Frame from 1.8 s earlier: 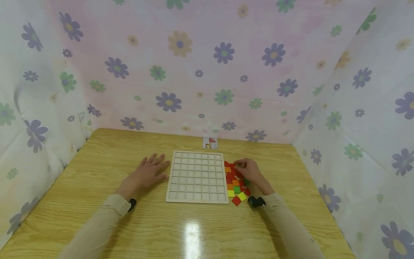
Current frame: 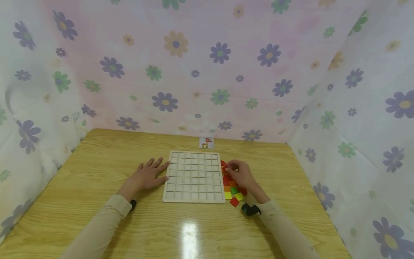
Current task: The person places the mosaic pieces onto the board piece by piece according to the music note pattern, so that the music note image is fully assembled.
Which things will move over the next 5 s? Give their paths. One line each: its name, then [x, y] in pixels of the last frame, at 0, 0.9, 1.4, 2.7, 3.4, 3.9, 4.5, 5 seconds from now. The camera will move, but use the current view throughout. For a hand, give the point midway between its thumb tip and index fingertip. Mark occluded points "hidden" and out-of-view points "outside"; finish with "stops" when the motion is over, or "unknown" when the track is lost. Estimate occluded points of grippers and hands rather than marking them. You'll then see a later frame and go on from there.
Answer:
red square tile: [226, 169] [212, 175] [208, 174] [199, 165] [199, 155] [197, 155] stops
right hand: [229, 169] [216, 176] [213, 173] [204, 166] [203, 156] [201, 155] stops

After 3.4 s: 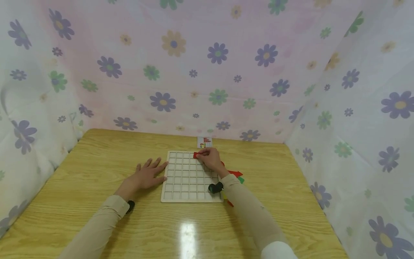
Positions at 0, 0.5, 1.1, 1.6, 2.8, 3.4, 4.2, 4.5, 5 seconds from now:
right hand: [201, 156] [199, 155] [199, 155] [198, 155] [198, 156] [200, 153] [209, 147] [220, 155] [240, 170]

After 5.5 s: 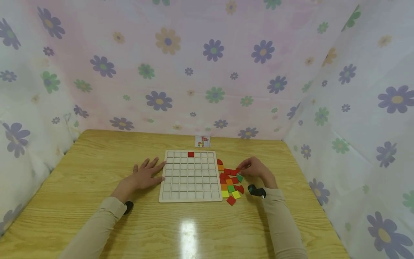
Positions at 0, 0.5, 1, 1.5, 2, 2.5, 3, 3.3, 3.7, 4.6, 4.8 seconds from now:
red triangle tile: [239, 172] [238, 169] [238, 168] [236, 167] [228, 166] [219, 166] [210, 168] [208, 168] [206, 167] [204, 161] [203, 159]
right hand: [243, 172] [240, 170] [241, 171] [240, 169] [231, 165] [222, 167] [214, 170] [211, 169] [209, 167] [207, 162] [205, 160]

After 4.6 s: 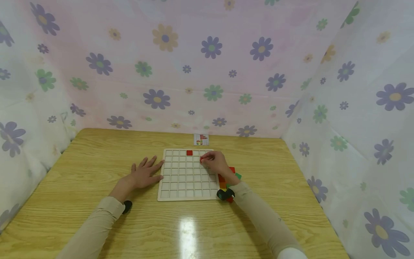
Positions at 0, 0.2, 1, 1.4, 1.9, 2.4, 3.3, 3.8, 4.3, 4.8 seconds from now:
red triangle tile: [202, 160] [201, 158] [198, 151] stops
right hand: [205, 160] [204, 159] [201, 152] [200, 153] [200, 153] [199, 153] [199, 154] [199, 154] [201, 149] [204, 147]

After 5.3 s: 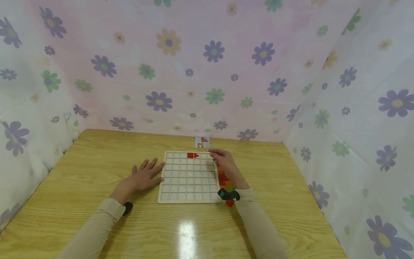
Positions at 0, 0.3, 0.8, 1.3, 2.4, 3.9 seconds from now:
right hand: [213, 153] [219, 162] [230, 171] [231, 173] [232, 172] [231, 166]

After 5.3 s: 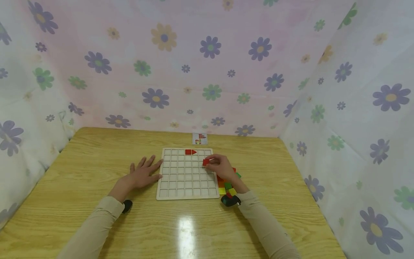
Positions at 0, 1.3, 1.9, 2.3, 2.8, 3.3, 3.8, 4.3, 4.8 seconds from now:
red square tile: [206, 162] [191, 157] stops
right hand: [210, 163] [195, 158] [193, 157] [193, 157] [192, 157] [193, 157] [193, 157] [194, 157] [204, 157]

